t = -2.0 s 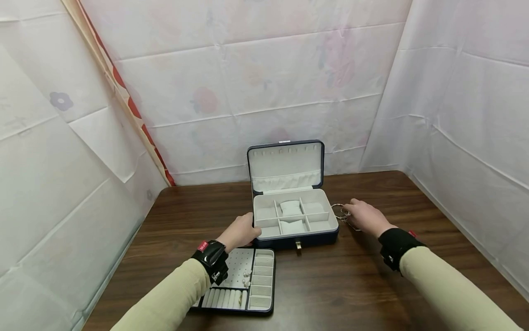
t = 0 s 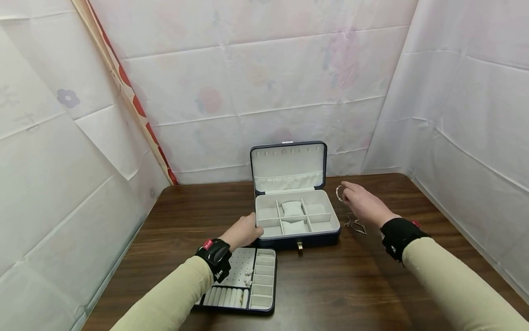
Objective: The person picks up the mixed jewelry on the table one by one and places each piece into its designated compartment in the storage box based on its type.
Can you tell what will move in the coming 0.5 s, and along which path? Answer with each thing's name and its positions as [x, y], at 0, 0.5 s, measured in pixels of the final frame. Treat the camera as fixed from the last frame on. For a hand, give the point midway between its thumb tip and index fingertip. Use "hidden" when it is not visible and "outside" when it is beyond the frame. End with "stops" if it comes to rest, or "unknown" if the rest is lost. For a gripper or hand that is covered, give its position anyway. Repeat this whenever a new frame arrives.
silver bangle: [341, 194] [331, 187]
right hand: [340, 203] [330, 195]

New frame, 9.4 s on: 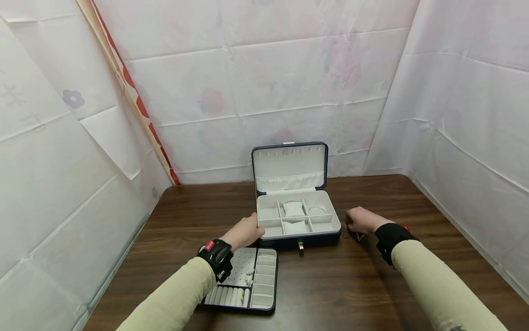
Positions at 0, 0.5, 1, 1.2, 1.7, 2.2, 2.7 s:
thin silver chain: [357, 234] [356, 233] [355, 234] [355, 233] [351, 228] [341, 211] [336, 206]
left hand: [251, 224] [252, 224] [252, 224] [251, 223] [253, 227] [251, 216] [258, 197]
right hand: [343, 227] [344, 227] [344, 227] [344, 226] [342, 216] [340, 203] [333, 193]

